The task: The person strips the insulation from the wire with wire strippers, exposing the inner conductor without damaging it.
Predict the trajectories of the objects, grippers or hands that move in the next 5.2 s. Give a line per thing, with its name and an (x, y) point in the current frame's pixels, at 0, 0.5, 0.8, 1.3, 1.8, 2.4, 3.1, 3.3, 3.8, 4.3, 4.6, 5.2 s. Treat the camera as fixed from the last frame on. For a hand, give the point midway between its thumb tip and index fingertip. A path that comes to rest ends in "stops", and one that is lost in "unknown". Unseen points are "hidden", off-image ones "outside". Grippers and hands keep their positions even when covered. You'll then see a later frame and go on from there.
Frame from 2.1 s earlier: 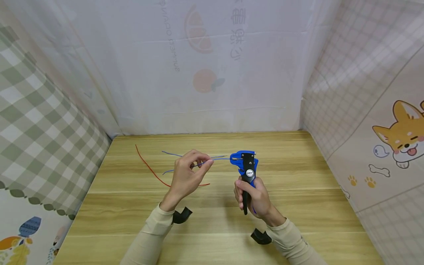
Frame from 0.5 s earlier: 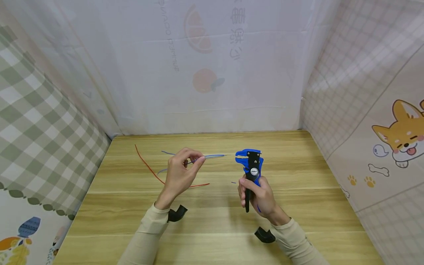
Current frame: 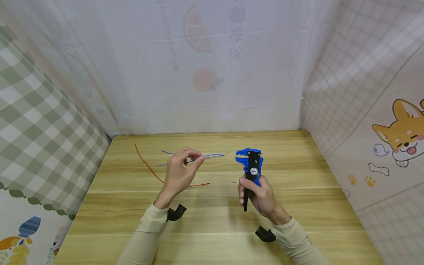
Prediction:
left hand: (207, 159) (208, 159) (208, 160) (209, 162) (210, 163) (213, 162) (214, 163) stops

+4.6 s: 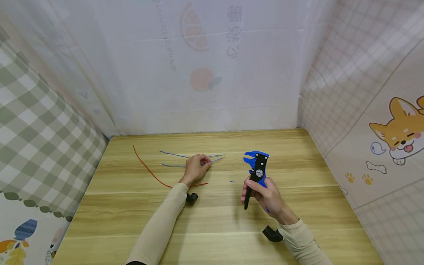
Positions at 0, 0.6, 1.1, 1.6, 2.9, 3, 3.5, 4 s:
left hand: (215, 164) (215, 164) (213, 164) (209, 167) (192, 183) (192, 184) (190, 189) (190, 191)

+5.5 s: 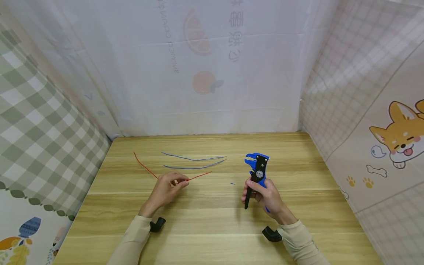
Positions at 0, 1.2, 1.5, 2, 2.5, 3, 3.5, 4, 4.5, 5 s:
blue and black wire stripper: (258, 176) (254, 178) (251, 179) (246, 181) (243, 183) stops
red wire: (166, 181) (174, 175) (175, 176) (177, 176) (179, 177) (181, 177) stops
left hand: (192, 184) (193, 174) (194, 175) (197, 176) (199, 177) (200, 178) stops
right hand: (252, 185) (247, 188) (244, 190) (240, 194) (238, 197) (235, 199) stops

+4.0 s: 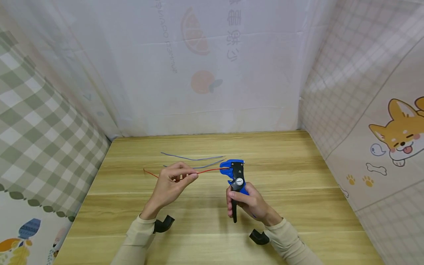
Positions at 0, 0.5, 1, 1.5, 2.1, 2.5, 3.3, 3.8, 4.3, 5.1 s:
blue and black wire stripper: (239, 184) (238, 184) (239, 183) (239, 183) (239, 183) (241, 181) (241, 182) (240, 181) (240, 182) (246, 179)

